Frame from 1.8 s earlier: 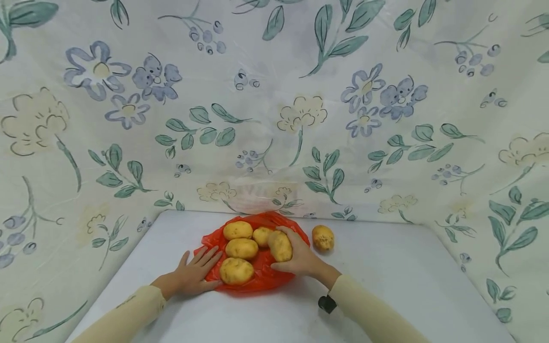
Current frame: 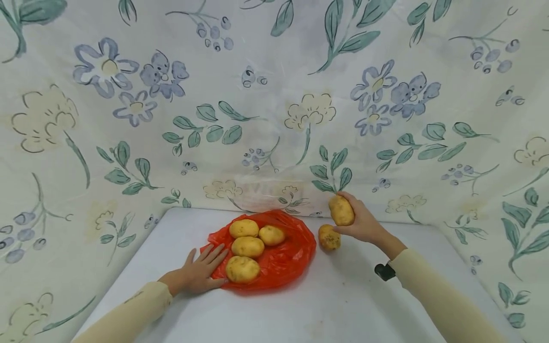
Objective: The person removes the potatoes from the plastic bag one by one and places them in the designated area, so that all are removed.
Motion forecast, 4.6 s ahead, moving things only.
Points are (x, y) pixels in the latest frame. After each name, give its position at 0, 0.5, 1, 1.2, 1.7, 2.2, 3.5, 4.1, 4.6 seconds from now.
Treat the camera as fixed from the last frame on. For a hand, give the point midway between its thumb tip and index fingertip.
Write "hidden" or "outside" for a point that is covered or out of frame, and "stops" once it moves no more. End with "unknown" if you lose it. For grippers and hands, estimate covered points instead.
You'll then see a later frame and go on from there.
oval yellow potato: (341, 211) (353, 208) (356, 212) (357, 214) (357, 220) (359, 225) (358, 234) (354, 239) (353, 239)
right hand: (321, 209) (331, 206) (336, 209) (336, 211) (336, 216) (338, 222) (338, 232) (336, 238) (333, 237)

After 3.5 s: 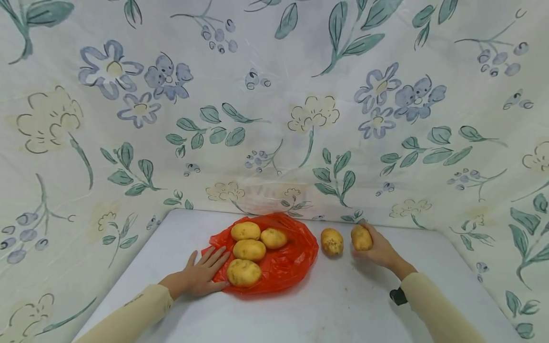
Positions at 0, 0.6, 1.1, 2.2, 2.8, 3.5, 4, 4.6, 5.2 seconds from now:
oval yellow potato: (361, 238) (357, 243) (355, 243) stops
right hand: (341, 236) (338, 242) (336, 241) (335, 244) (334, 244) (348, 231) (362, 227) (356, 226) (334, 223)

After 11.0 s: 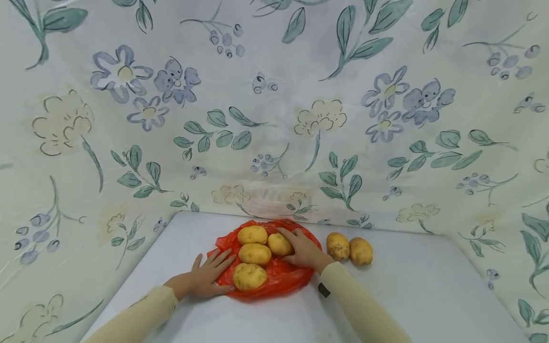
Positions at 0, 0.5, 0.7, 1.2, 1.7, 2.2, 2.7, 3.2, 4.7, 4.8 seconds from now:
rounder yellow potato: (280, 244) (281, 246) (282, 246) (283, 248) (285, 244) (287, 242) (290, 241) (298, 238) (336, 231) (338, 231)
right hand: (265, 242) (265, 244) (267, 246) (266, 245) (269, 244) (269, 241) (269, 239) (274, 235) (314, 229) (316, 228)

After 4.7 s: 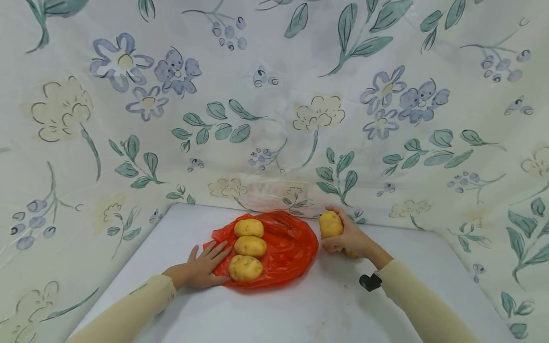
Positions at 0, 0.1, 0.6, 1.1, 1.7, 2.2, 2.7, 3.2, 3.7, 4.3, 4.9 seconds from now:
rounder yellow potato: (331, 225) (333, 224) (349, 221) (358, 223) (365, 225) (376, 227) (381, 231) (381, 237) (380, 240) (377, 243) (375, 244)
right hand: (309, 222) (312, 222) (327, 218) (336, 220) (343, 221) (354, 224) (360, 228) (361, 234) (360, 237) (358, 241) (356, 242)

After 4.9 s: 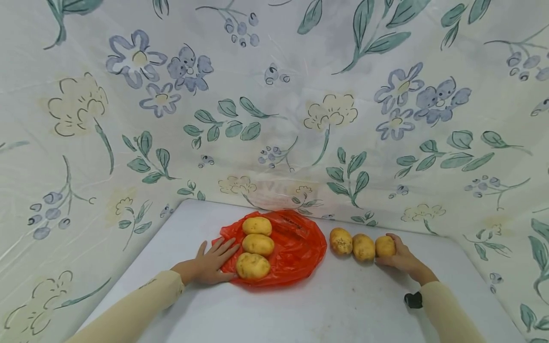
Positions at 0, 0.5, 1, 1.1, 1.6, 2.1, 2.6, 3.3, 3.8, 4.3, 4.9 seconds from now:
right hand: (366, 245) (366, 245) (369, 245) (371, 245) (381, 227) (367, 224) (349, 226) (325, 227) (314, 232) (292, 232) (259, 247)

